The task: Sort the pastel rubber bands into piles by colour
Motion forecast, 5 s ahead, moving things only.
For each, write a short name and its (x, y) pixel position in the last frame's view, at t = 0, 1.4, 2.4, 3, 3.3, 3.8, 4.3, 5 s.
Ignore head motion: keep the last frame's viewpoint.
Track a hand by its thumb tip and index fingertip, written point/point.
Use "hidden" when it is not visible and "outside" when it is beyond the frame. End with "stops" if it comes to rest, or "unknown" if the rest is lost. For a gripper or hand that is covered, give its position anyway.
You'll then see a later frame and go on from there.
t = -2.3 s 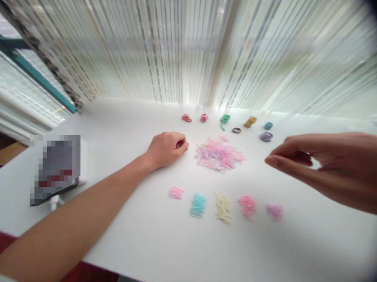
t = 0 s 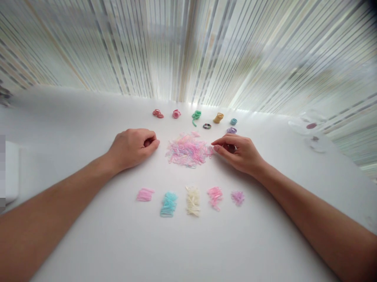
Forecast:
right hand: (215, 147)/(212, 148) (189, 156)/(185, 160) (189, 154)/(191, 158) (199, 150)/(200, 156) (203, 146)/(204, 151) (206, 144)/(205, 148) (207, 148)/(204, 152) (206, 149)/(206, 152)

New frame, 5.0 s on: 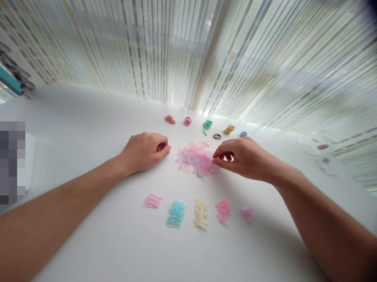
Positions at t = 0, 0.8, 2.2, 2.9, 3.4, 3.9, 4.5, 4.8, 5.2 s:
pale yellow rubber band: hidden hidden (208, 170) (209, 173) (209, 179) stops
right hand: (217, 159)/(216, 162) (219, 153)/(218, 157) (212, 170)/(213, 172) (215, 173)/(214, 174) (214, 183)/(214, 182) (221, 185)/(219, 182) (220, 184)/(221, 187) stops

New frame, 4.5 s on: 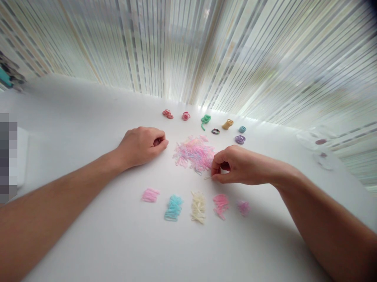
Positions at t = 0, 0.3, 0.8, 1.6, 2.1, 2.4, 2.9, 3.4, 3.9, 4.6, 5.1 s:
pale yellow rubber band: (208, 178) (208, 177) (207, 176) (207, 179) (205, 201) (203, 215) (203, 217) hidden hidden hidden hidden
right hand: (217, 178)/(218, 181) (219, 179)/(219, 181) (219, 180)/(218, 182) (217, 181)/(216, 184) (222, 201)/(216, 206) (223, 217)/(218, 225) (222, 218)/(219, 227) (217, 213)/(216, 223) (239, 179)/(242, 182) (228, 151)/(225, 152) (223, 159)/(220, 156)

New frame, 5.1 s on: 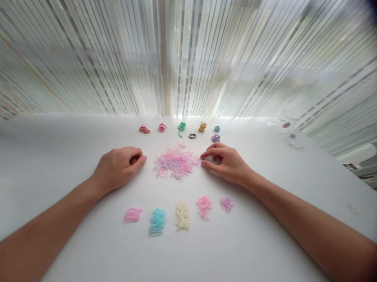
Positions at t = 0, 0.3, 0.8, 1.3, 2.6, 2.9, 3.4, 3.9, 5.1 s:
pink rubber band: hidden (196, 161) (198, 160) (195, 161) (211, 149) (209, 170) (209, 196) (207, 208) hidden
right hand: (202, 162)/(201, 160) (200, 161)/(198, 160) (202, 159)/(201, 162) (199, 160)/(198, 162) (215, 155)/(216, 157) (217, 174)/(216, 176) (219, 195)/(215, 200) (219, 209)/(213, 215) (223, 162)/(224, 167)

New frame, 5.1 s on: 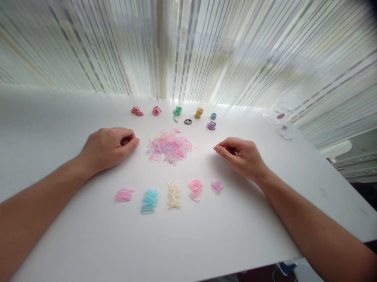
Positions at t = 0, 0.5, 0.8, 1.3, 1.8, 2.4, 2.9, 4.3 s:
light pink rubber band: (196, 148) (196, 148) (196, 148) (196, 148) (194, 146) (193, 156) (191, 159) (191, 159)
right hand: (216, 148)/(217, 153) (210, 139)/(208, 141) (200, 136)/(198, 137) (198, 148)/(196, 149) (198, 145)/(198, 147) (197, 154)/(199, 156) (200, 161)/(199, 158) (197, 155)/(199, 159)

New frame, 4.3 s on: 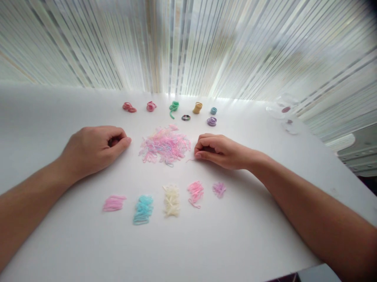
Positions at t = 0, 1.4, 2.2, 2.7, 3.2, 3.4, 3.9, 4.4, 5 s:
light pink rubber band: (190, 161) (176, 246) (163, 248) (109, 218) (118, 210) hidden hidden hidden hidden
left hand: (129, 141)/(121, 147) (130, 140)/(128, 143) (130, 141)/(127, 147) (130, 142)/(127, 150) (130, 142)/(127, 150) (130, 142)/(126, 150) (129, 140)/(122, 149) stops
right hand: (196, 155)/(199, 159) (197, 251)/(189, 254) (180, 237)/(179, 251) (126, 207)/(134, 214) (137, 202)/(138, 207) (135, 200)/(136, 201) (212, 113)/(215, 116) (195, 147)/(190, 145) (193, 150)/(191, 151)

